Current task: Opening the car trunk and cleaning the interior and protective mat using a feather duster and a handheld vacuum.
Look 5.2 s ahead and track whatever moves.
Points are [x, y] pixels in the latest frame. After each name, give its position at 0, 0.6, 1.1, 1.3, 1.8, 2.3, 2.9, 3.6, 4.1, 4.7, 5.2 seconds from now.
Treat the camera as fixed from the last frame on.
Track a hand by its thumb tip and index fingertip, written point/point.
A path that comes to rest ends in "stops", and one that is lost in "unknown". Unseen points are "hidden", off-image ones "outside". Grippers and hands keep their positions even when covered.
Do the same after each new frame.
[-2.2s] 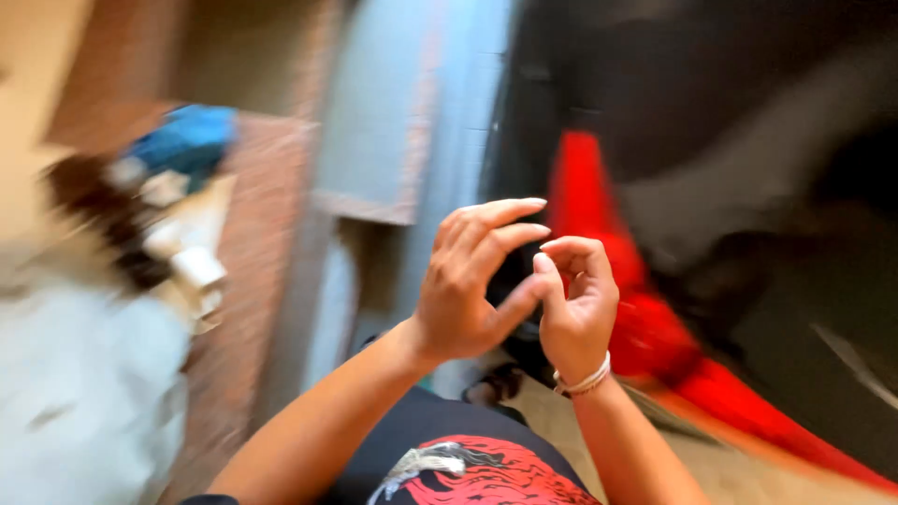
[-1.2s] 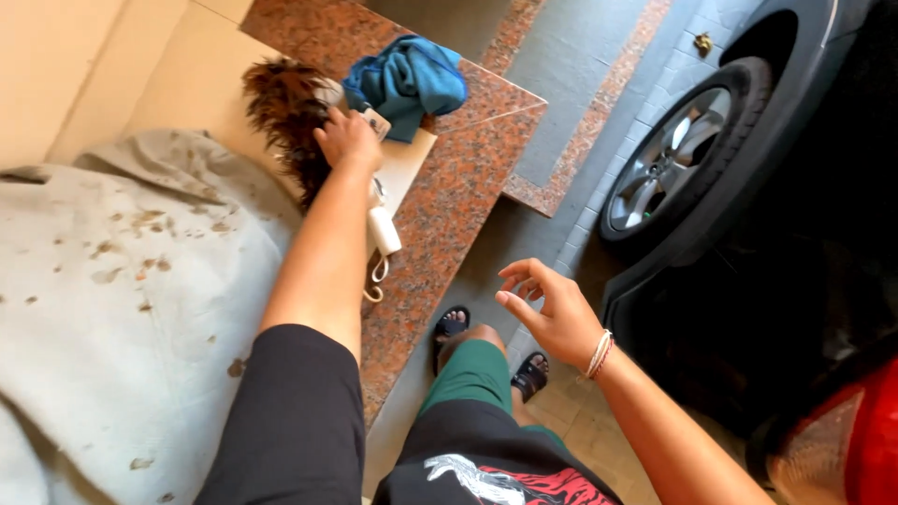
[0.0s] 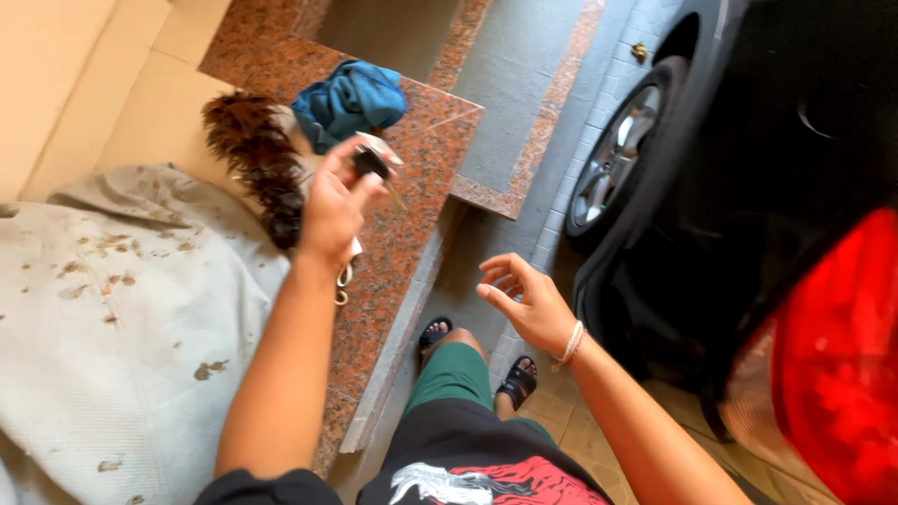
black car key with white tag: [372, 160] [603, 329] [703, 389] [745, 404] [811, 427] [738, 372] [398, 218] [383, 220] [583, 358] hidden hidden
left hand: [377, 177]/[366, 140] [577, 319]/[585, 290] [652, 367]/[635, 362] [677, 383]/[662, 379] [729, 391]/[711, 388] [663, 341]/[659, 347] [385, 216]/[395, 227] [377, 213]/[385, 228] [728, 248]/[732, 214] outside outside
right hand: [481, 290]/[485, 271] [590, 345]/[598, 315] [669, 363]/[660, 361] [678, 374]/[674, 369] [719, 381]/[715, 380] [671, 374]/[683, 354] [574, 347]/[572, 333] [542, 322]/[539, 310] outside outside outside

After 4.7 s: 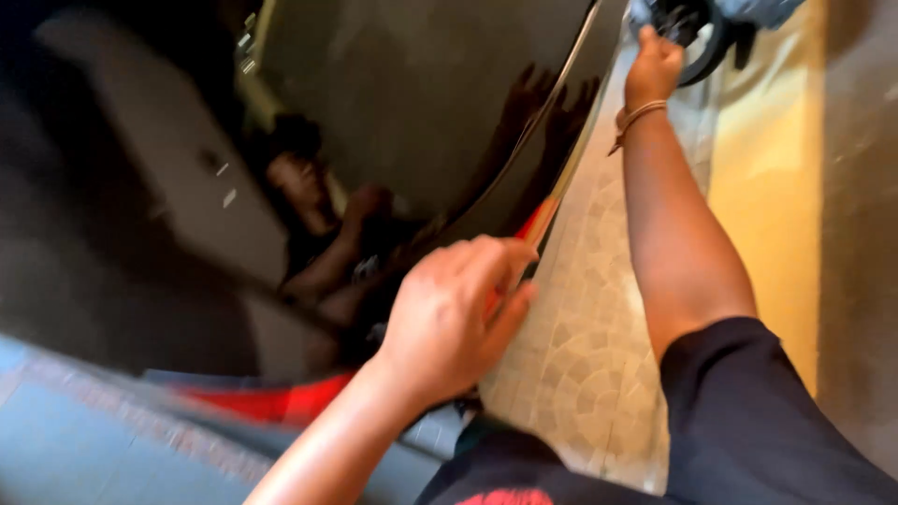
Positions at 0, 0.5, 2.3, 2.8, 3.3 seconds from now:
black car trunk lid: [435, 126] [417, 91] hidden [457, 185] [424, 181]
left hand: [530, 292]/[523, 261] [580, 194]/[576, 156] [393, 396]/[387, 386] [355, 373]/[347, 379] [347, 365]/[350, 370]
right hand: [653, 25]/[652, 36] [635, 9]/[598, 31] unknown

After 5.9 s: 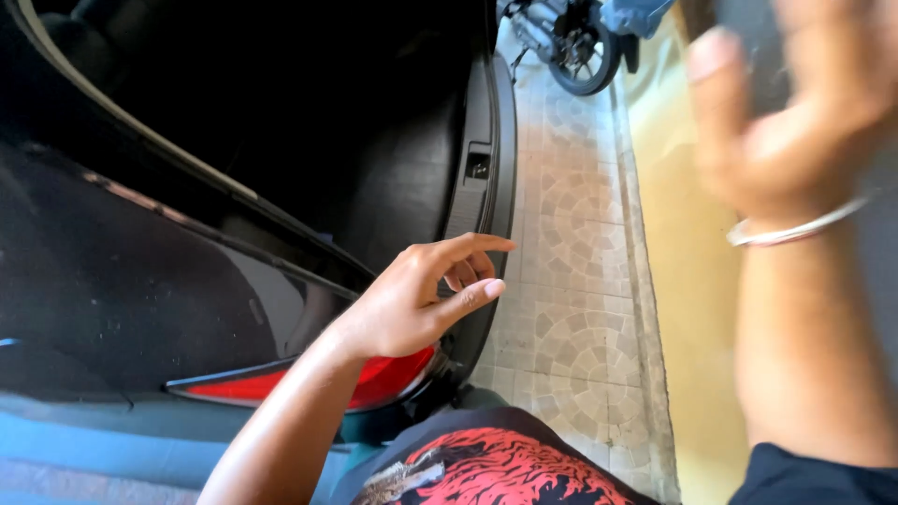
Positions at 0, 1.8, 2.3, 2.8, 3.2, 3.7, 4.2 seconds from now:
left hand: [503, 288]/[509, 249] [484, 353]/[469, 323] [695, 264]/[655, 242] unknown

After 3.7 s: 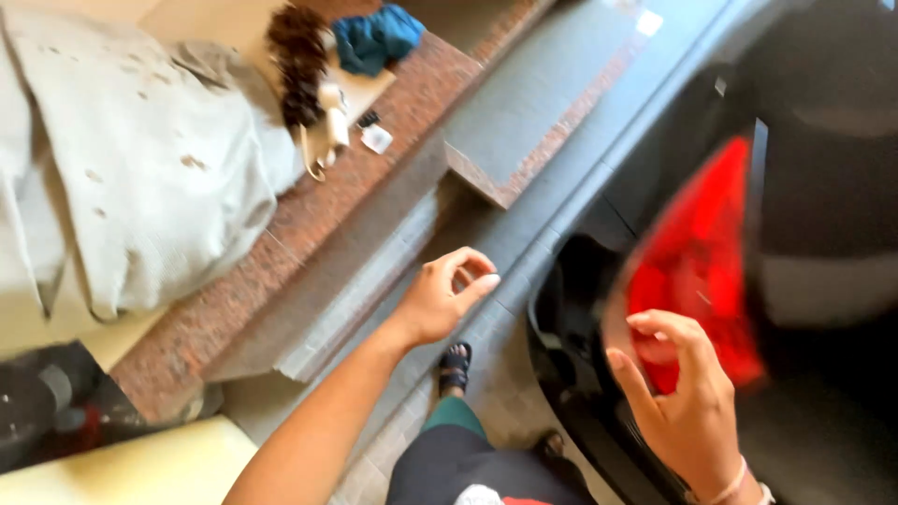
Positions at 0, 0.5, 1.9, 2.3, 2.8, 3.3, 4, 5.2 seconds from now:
white handheld vacuum: [334, 114] [334, 114] [323, 108] [456, 171] [631, 362] [608, 316] [327, 193] [318, 183]
brown feather duster: [299, 67] [299, 67] [299, 67] [299, 67] [299, 67] [299, 67] [299, 67] [297, 48]
left hand: [497, 281]/[491, 275] [369, 161]/[361, 165] [337, 140]/[321, 134] [443, 203]/[454, 192] [590, 371]/[602, 358] [581, 347]/[575, 314] [334, 217]/[319, 204] [296, 143]/[296, 148]
right hand: [612, 350]/[641, 317] [484, 259]/[501, 223] [466, 276]/[485, 242] [489, 307]/[514, 274] [606, 447]/[636, 426] [629, 499]/[642, 464] [437, 278]/[443, 257] [404, 260]/[416, 245]

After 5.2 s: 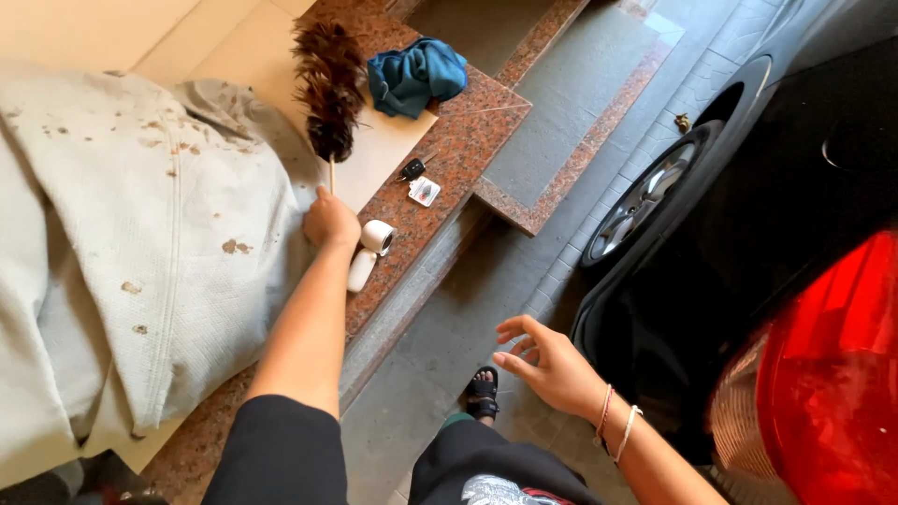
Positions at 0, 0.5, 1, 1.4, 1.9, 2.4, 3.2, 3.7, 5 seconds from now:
brown feather duster: [330, 93] [561, 55] outside outside outside outside outside outside outside
left hand: [328, 195]/[327, 198] [473, 269]/[469, 270] outside outside outside outside outside outside outside
right hand: [497, 358]/[501, 334] [579, 379]/[603, 331] outside outside outside outside outside outside outside

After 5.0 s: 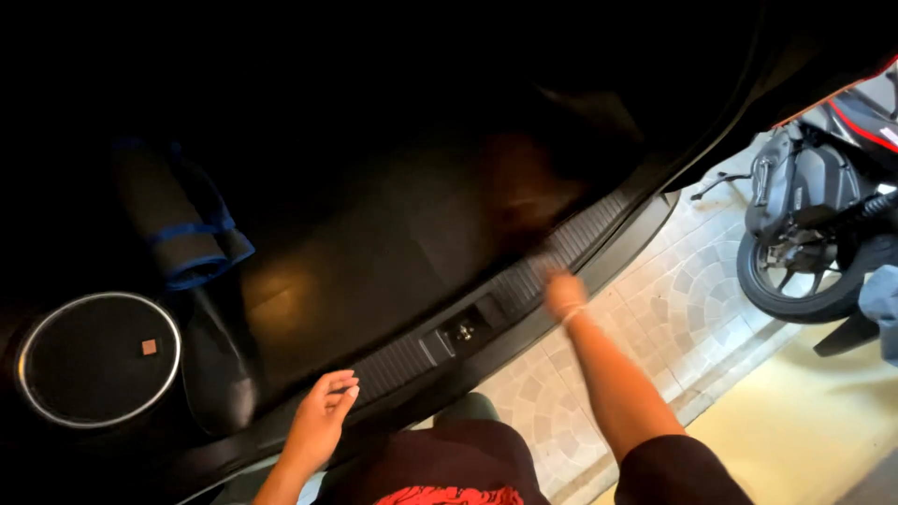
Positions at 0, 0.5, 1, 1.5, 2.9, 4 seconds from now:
brown feather duster: [519, 196] [478, 193] [362, 254] [389, 263] [433, 193] [276, 310]
rolled gray mat with blue trim: [178, 217] [178, 217] [178, 217] [178, 217] [182, 210] outside
left hand: [353, 392]/[351, 378] [340, 424]/[332, 408] [313, 497]/[304, 479] [300, 472]/[297, 455] [202, 243]/[214, 257] outside
right hand: [548, 286]/[546, 282] [522, 272]/[521, 272] [454, 298]/[457, 297] [477, 340]/[482, 347] [522, 274]/[522, 286] [372, 257]/[375, 258]

